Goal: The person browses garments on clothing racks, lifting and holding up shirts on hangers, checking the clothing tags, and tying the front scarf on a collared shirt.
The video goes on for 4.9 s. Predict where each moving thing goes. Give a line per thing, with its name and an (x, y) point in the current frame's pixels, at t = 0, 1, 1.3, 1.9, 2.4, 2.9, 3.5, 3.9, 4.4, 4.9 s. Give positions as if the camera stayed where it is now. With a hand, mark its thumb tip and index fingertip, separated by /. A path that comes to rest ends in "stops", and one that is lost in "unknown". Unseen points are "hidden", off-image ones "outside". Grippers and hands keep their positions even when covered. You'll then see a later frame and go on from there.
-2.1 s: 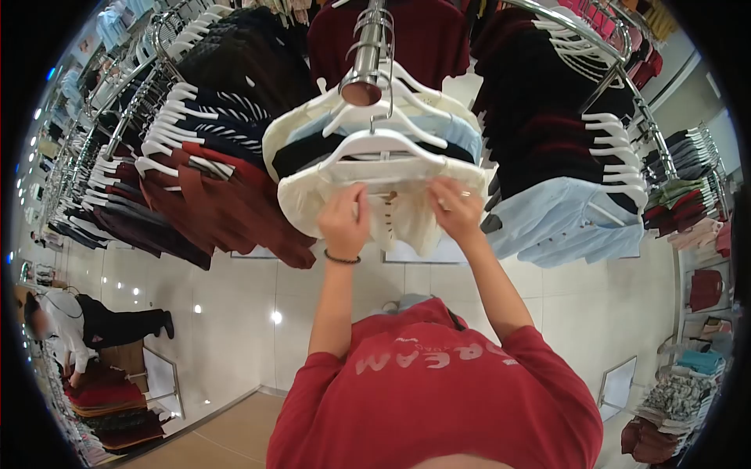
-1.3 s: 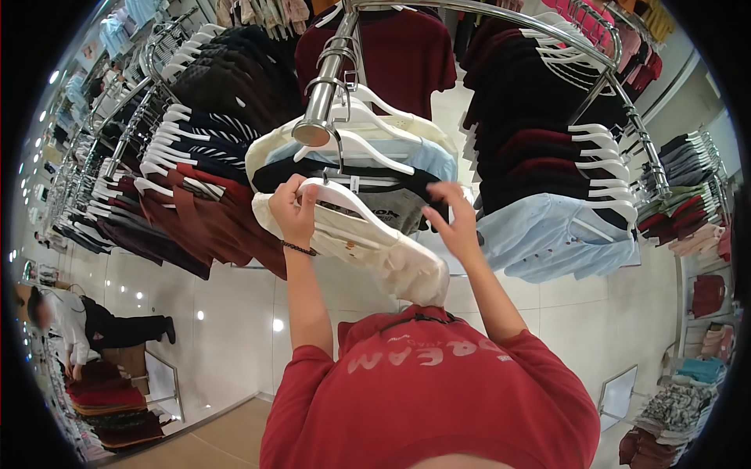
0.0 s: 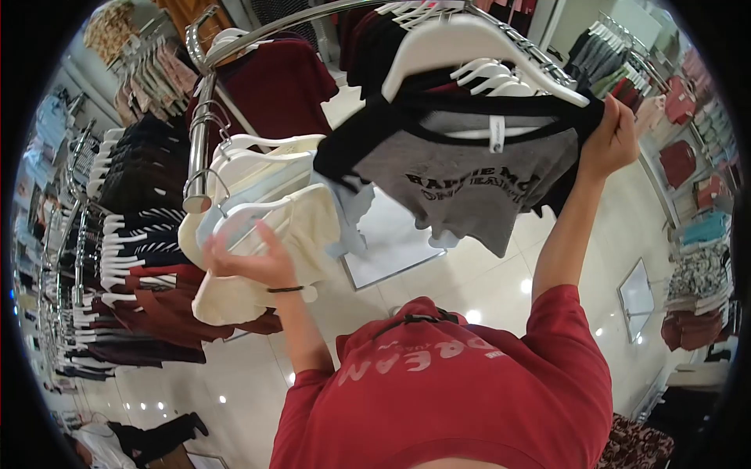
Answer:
cream buttoned blouse on a white hanger: (277, 256) (240, 283) stops
gray and black printed T-shirt on a white hanger: (464, 182) (376, 198) (359, 195) (363, 182) (364, 218) (331, 283) (304, 270) (290, 254) (293, 254) (297, 257)
left hand: (263, 216)/(220, 231) (289, 248)/(283, 215) (280, 235)/(272, 222) (322, 264)/(319, 262) (324, 278)/(313, 272) (314, 302)/(305, 294) (307, 312)/(306, 311) (289, 306)/(288, 303) (301, 309)/(304, 314) (307, 294)/(314, 312)
right hand: (602, 92)/(607, 93) (484, 82)/(498, 88) (473, 72)/(491, 75) (479, 93)/(490, 102) (472, 103)/(478, 102) (372, 179)/(390, 162) (335, 197)/(349, 183) (313, 180)/(333, 168) (319, 183)/(334, 172) (340, 234)/(342, 220)

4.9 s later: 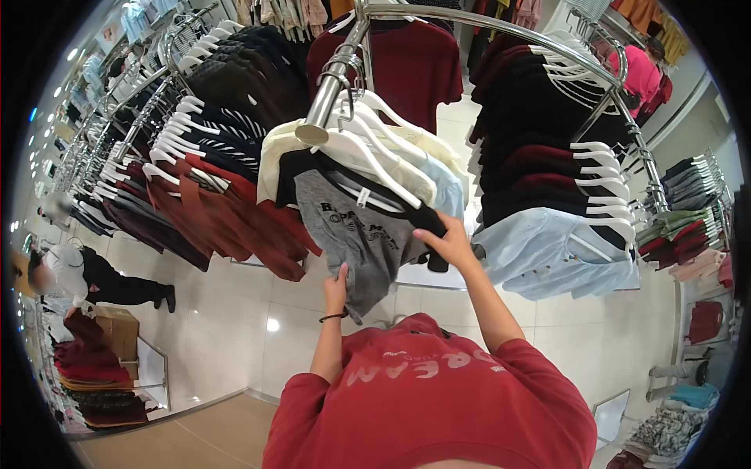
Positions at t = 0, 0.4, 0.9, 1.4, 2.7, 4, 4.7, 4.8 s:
plain rust collared shirt on a white hanger: (217, 217) (217, 217) (217, 217) (217, 217) (162, 213) (182, 217) (188, 214) (198, 206)
left hand: (344, 266)/(341, 284) (361, 283)/(357, 285) (349, 290)/(341, 303) (280, 252)/(267, 249) (141, 217)/(139, 213) (151, 167)/(152, 161) (149, 181)/(155, 170) (161, 189)/(165, 179)
right hand: (416, 233)/(422, 221) (410, 269)/(413, 264) (424, 269)/(423, 271) (384, 287)/(382, 290) (179, 177)/(185, 169) (241, 146)/(252, 135) (249, 148)/(259, 142) (250, 137)/(261, 132)

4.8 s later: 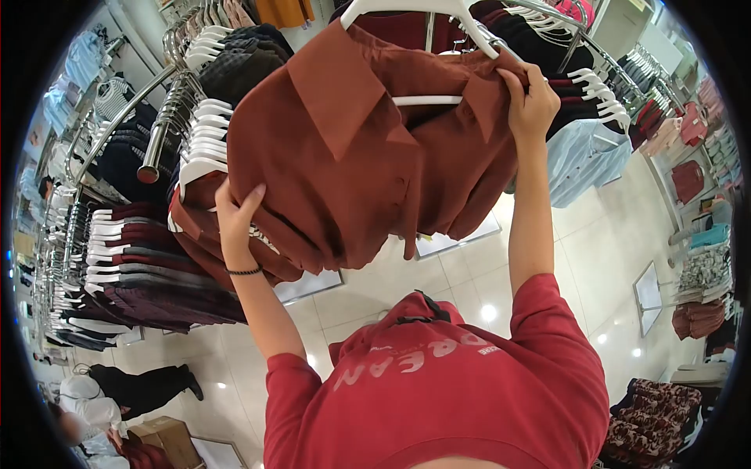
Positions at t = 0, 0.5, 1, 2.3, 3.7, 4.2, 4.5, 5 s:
plain rust collared shirt on a white hanger: (399, 158) (391, 160) (394, 137) (396, 161) (388, 169) (374, 205) (350, 192) (318, 176)
left hand: (260, 183)/(256, 171) (254, 251)/(253, 244) (290, 252)/(295, 252) (258, 267)/(260, 261) (343, 244)/(349, 233) (300, 108)/(286, 105) (249, 84)/(246, 84) (204, 74)/(199, 82)
right hand: (497, 68)/(512, 65) (475, 51)/(494, 47) (517, 33)/(522, 29) (500, 70)/(505, 63) (472, 89)/(487, 82) (436, 115)/(454, 95) (452, 181)/(446, 155) (430, 244)/(423, 240)

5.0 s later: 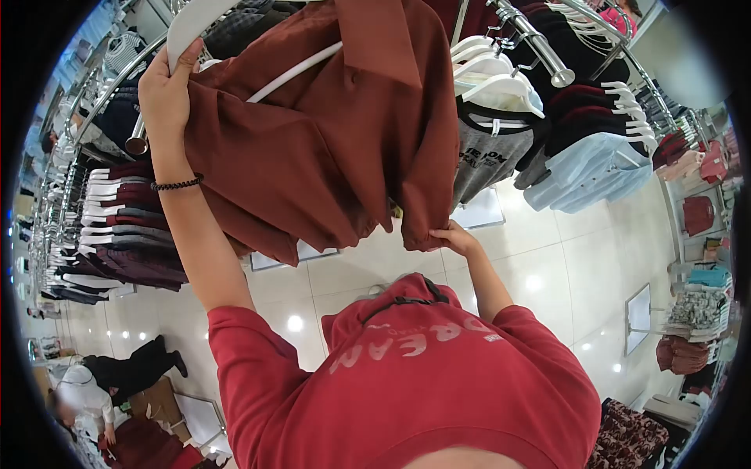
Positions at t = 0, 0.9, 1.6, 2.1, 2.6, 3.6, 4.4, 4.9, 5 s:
plain rust collared shirt on a white hanger: (323, 147) (310, 145) (332, 166) (310, 187) (301, 186) (345, 189) (396, 119) (415, 113) (416, 109)
left hand: (198, 39)/(196, 47) (160, 92)/(155, 100) (227, 78)/(219, 84) (223, 88)/(215, 83) (217, 93)/(210, 89) (287, 80)/(272, 68) (240, 99)/(237, 92) (323, 213)/(320, 204) (327, 222)/(325, 215)
right hand: (431, 233)/(424, 227) (467, 178)/(473, 161) (464, 157)/(457, 156) (456, 179)/(445, 153) (440, 144)/(451, 137) (442, 93)/(455, 74) (579, 34)/(599, 32) (560, 40)/(577, 39) (554, 39)/(572, 37)

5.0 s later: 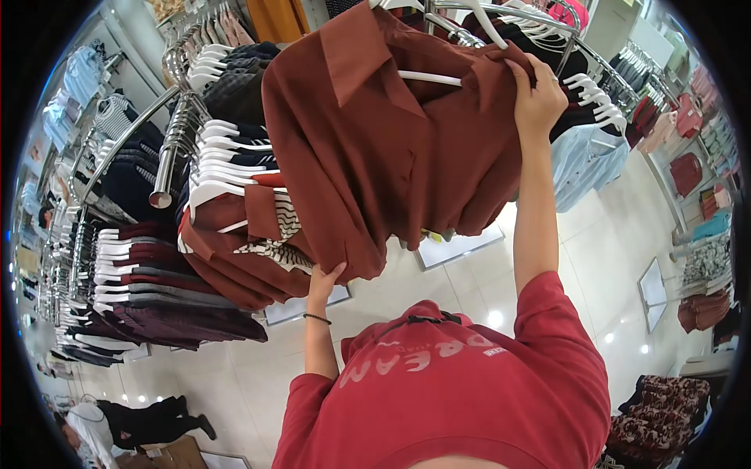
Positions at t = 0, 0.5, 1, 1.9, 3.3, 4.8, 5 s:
plain rust collared shirt on a white hanger: (408, 147) (403, 154) (402, 171) (455, 241) (437, 202) (409, 212) (409, 212)
rust collared shirt with striped scarf on a white hanger: (250, 252) (250, 252) (250, 252) (250, 252) (250, 252) (207, 274) (183, 285)
left hand: (342, 262)/(339, 256) (313, 263)/(320, 268) (325, 269)/(314, 273) (400, 217)/(382, 217) (347, 272)/(344, 268) (193, 252)/(185, 242) (193, 257)/(188, 243)
right hand: (511, 60)/(525, 54) (507, 59)/(520, 53) (519, 72)/(532, 66) (511, 197)/(527, 195) (495, 138)/(505, 144) (300, 209)/(305, 189) (289, 202)/(296, 188)

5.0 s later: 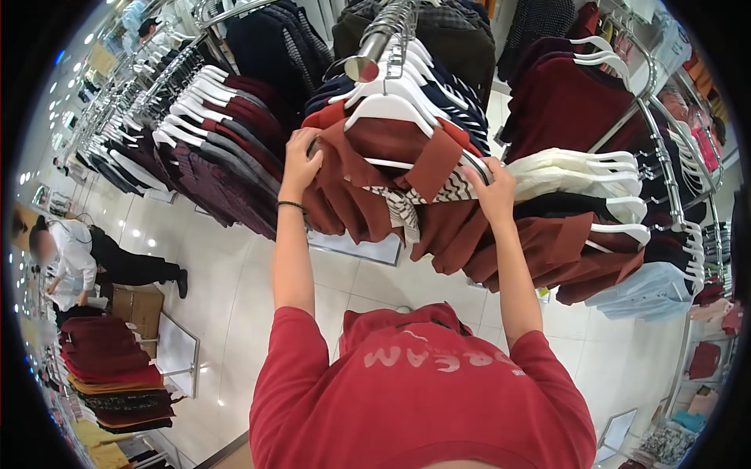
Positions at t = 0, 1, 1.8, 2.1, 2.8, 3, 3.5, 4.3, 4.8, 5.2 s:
rust collared shirt with striped scarf on a white hanger: (393, 199) (524, 230) (588, 273) (575, 268) (571, 256) (569, 256) (553, 247) (542, 280) (585, 273) (600, 301)
left hand: (318, 149)/(321, 131) (448, 119)/(433, 100) (450, 196)/(454, 191) (414, 234)/(414, 229) (375, 221)/(383, 225) (397, 227)/(405, 214) (458, 248)/(464, 224) (420, 224)/(427, 223) (483, 202)/(476, 194) (569, 219)/(559, 209)
right hand: (466, 170)/(478, 162) (584, 201)/(591, 205) (648, 259)/(653, 266) (649, 259)/(653, 267) (643, 258)/(645, 261) (643, 259)/(646, 261) (638, 263)/(637, 266) (618, 288)/(621, 290) (610, 252)/(614, 255) (632, 300)/(633, 306)

